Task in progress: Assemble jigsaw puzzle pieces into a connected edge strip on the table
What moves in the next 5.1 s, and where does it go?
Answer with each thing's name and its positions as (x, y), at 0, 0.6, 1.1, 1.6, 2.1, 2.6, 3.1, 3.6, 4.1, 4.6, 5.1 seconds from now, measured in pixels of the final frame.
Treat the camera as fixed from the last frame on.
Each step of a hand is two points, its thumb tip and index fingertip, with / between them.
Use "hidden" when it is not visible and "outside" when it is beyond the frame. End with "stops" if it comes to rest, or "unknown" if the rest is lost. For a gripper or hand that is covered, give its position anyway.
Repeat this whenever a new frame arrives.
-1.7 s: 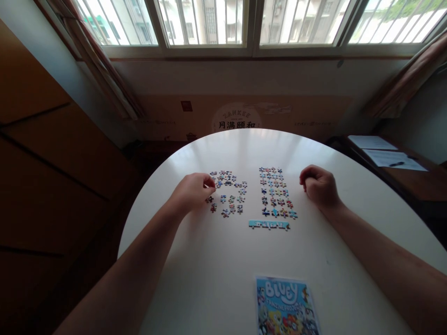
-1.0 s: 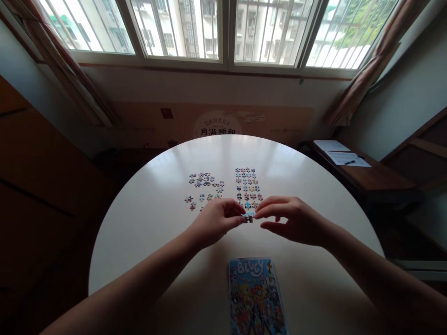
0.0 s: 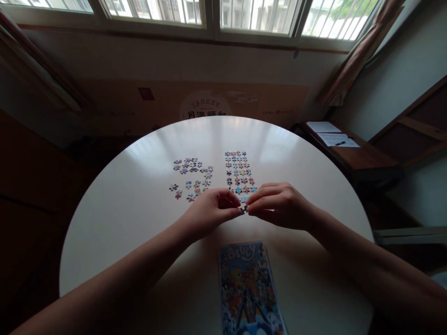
light blue and orange jigsaw piece: (244, 208) (256, 202) (248, 203) stops
left hand: (243, 212)/(240, 208) (231, 204)/(240, 199) (234, 205)/(245, 198) (235, 206)/(246, 201) (235, 206)/(245, 200) (235, 205)/(245, 198) (234, 207)/(245, 202) (201, 180)/(215, 177) (181, 166)/(188, 151) (151, 166)/(153, 162) (160, 170)/(166, 166)
right hand: (252, 213)/(250, 217) (265, 207)/(262, 209) (255, 207)/(253, 209) (253, 207)/(251, 208) (252, 206)/(250, 208) (253, 206)/(249, 208) (260, 199)/(251, 198) (256, 205)/(247, 203) (255, 206)/(247, 201) (265, 170)/(263, 173) (266, 164)/(264, 167)

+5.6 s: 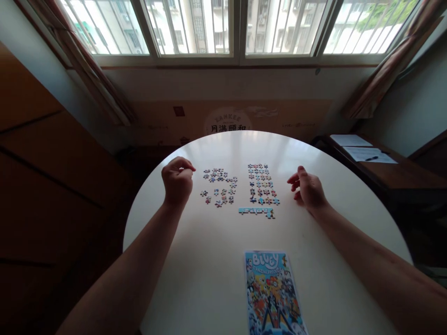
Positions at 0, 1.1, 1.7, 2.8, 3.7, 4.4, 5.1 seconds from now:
pale multicolored jigsaw piece: (232, 192) (232, 191) (231, 189) (265, 201) (273, 217) (272, 219) (270, 219)
left hand: (189, 176)/(193, 175) (232, 191)/(231, 192) (231, 192)/(231, 191) (260, 206)/(266, 200) (261, 211)/(265, 215) (263, 219)/(269, 218) (263, 218)/(266, 217)
right hand: (298, 166)/(290, 183) (293, 167)/(291, 188) (291, 167)/(290, 188) (268, 203)/(267, 204) (274, 219)/(275, 220) stops

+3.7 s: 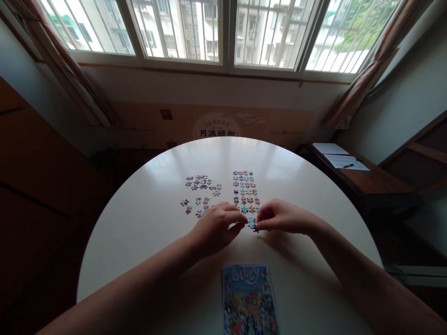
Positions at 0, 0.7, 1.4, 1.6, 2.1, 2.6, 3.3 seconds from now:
left hand: (243, 223)/(247, 226) (245, 230)/(252, 229) (246, 229)/(250, 228) (246, 230)/(252, 227) (244, 229)/(251, 227) (244, 229)/(256, 229) (217, 202)/(228, 211)
right hand: (256, 230)/(258, 232) (256, 231)/(260, 233) (256, 227)/(261, 231) (257, 227)/(264, 230) (253, 221)/(266, 223) (254, 214)/(267, 218) (270, 187)/(270, 201)

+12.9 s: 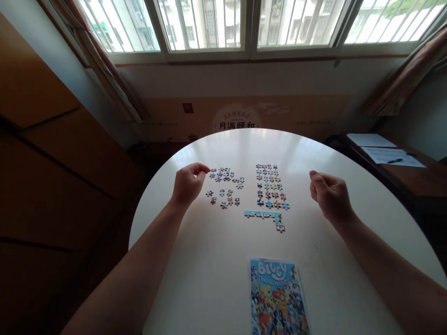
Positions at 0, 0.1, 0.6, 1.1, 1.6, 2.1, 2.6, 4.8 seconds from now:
left hand: (202, 173)/(210, 173) (205, 174)/(213, 174) (210, 175)/(216, 174) (209, 168)/(209, 177) (202, 162)/(203, 181) (200, 166)/(200, 184) (194, 165)/(192, 182) (222, 181)/(224, 177)
right hand: (311, 172)/(319, 194) (310, 173)/(320, 196) (308, 175)/(319, 199) (307, 177)/(319, 200) (305, 178)/(318, 200) (303, 179)/(316, 200) (300, 181)/(314, 202) unknown

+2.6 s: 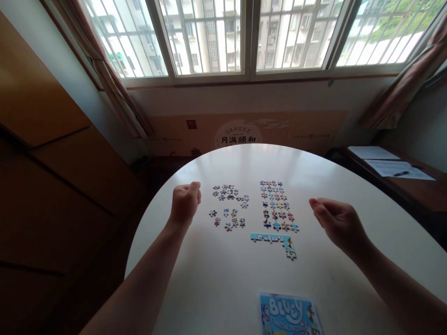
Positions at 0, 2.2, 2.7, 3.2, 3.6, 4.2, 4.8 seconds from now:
left hand: (199, 184)/(197, 203) (228, 200)/(230, 196) (222, 193)/(221, 183) (229, 201)/(232, 198) (237, 214)/(241, 211) (245, 224)/(246, 222) (245, 223)/(250, 225)

